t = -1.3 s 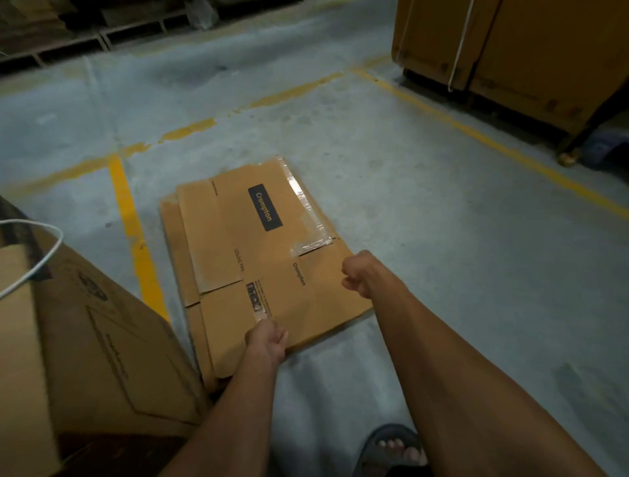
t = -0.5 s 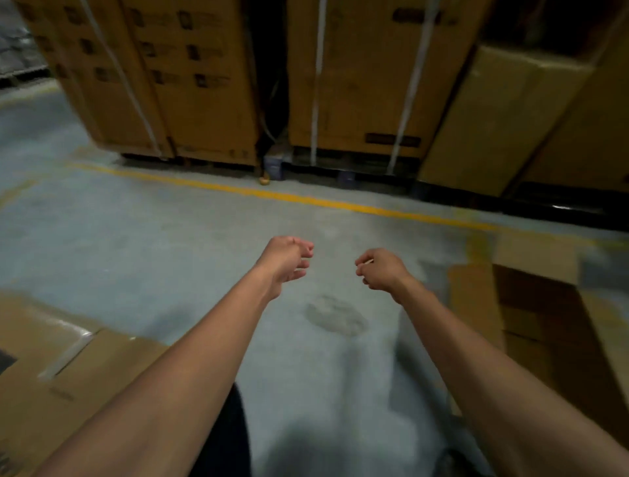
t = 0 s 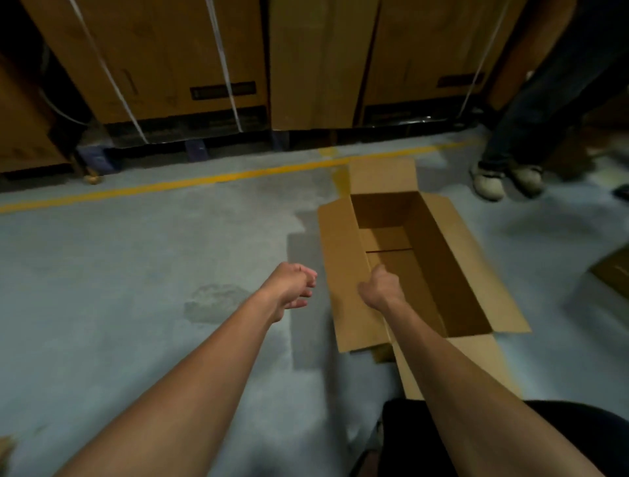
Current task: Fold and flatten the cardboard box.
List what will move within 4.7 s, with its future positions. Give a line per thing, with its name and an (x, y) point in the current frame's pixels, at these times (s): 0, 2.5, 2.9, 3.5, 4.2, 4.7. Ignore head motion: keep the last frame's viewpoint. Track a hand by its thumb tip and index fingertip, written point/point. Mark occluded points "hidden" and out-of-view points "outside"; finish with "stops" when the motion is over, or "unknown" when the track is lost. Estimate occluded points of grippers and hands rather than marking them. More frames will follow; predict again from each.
brown Crompton cardboard box: (408, 270) (268, 272) (231, 251) (194, 261) (223, 279) (213, 283)
right hand: (363, 284)/(376, 278) (241, 305)/(242, 297) (230, 272)/(228, 261) (262, 300)/(245, 304) (229, 310)/(273, 285) (228, 318)/(266, 292)

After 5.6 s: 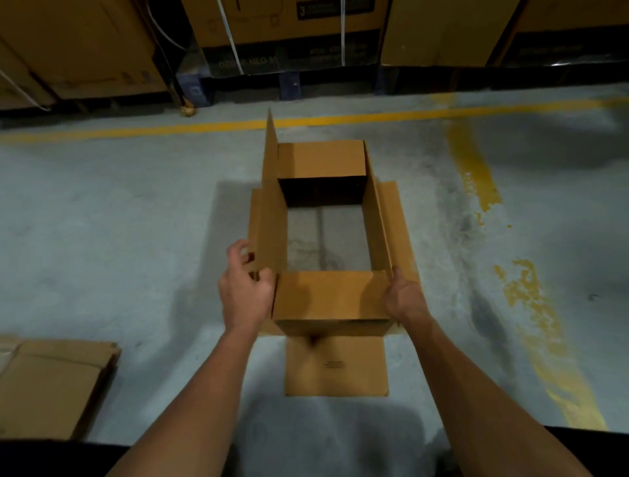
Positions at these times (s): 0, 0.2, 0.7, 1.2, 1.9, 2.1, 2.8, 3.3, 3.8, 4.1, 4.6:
brown Crompton cardboard box: (329, 251) (318, 248) (321, 253) (318, 254) (312, 262) (309, 290) (314, 303) (316, 280) (314, 294) (311, 301) (310, 315)
left hand: (264, 268)/(247, 241) (223, 291)/(216, 270) (283, 277)/(267, 253) (313, 284)/(300, 291) (338, 337)/(339, 335) (337, 397)/(337, 376) (326, 255)/(318, 228) (313, 199)/(315, 161) (283, 239)/(279, 198) (259, 299)/(257, 256) (252, 363)/(241, 320)
right hand: (392, 285)/(397, 267) (390, 285)/(394, 270) (383, 284)/(389, 275) (389, 263)/(391, 285) (381, 288)/(386, 293) (374, 291)/(385, 281) (366, 260)/(377, 233) (363, 252)/(376, 226) (362, 257)/(375, 226) (369, 295)/(382, 265) (381, 345)/(386, 311)

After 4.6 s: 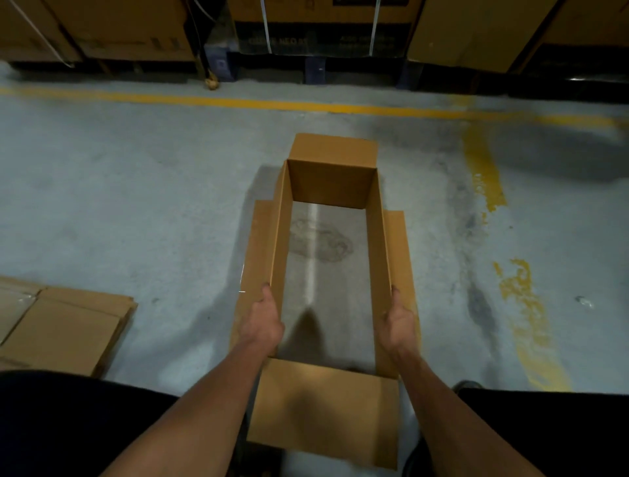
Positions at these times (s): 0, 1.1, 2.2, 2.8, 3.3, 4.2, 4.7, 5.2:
brown Crompton cardboard box: (326, 285) (346, 114) (380, 69) (366, 66) (361, 61) outside outside outside
left hand: (271, 321)/(263, 283) (302, 36)/(302, 74) (341, 188)/(330, 175) (311, 129)/(295, 103) (311, 136)/(292, 105) outside outside outside
right hand: (388, 318)/(395, 289) (429, 133)/(427, 122) (490, 86)/(479, 99) (482, 176)/(466, 202) (455, 135)/(460, 118) outside outside (69, 330)/(60, 324)

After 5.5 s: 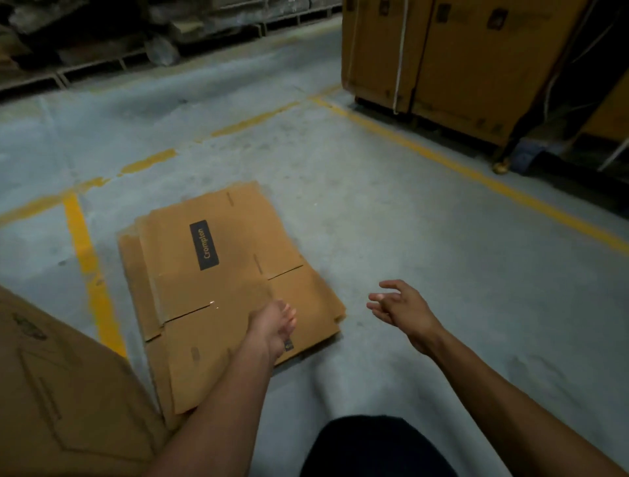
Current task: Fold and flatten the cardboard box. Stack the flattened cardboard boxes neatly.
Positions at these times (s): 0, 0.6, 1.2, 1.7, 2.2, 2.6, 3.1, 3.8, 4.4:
stack of flattened cardboard boxes: (221, 293) (221, 293) (221, 293) (221, 293) (221, 293) (221, 293) (221, 293) (221, 293) (212, 251)
left hand: (284, 308)/(287, 305) (558, 329)/(567, 332) outside unknown
right hand: (381, 299)/(379, 288) outside unknown

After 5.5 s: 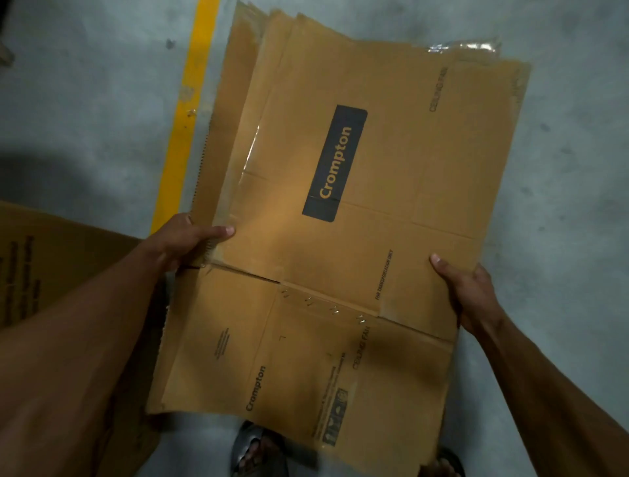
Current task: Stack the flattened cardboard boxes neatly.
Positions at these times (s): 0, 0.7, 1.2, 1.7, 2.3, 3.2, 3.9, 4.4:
brown Crompton cardboard box: (339, 241) (439, 225) hidden hidden hidden hidden hidden outside
stack of flattened cardboard boxes: (329, 244) (426, 227) hidden hidden hidden hidden hidden outside
left hand: (235, 232)/(223, 232) (228, 201)/(215, 195) unknown
right hand: (433, 256)/(440, 247) outside unknown

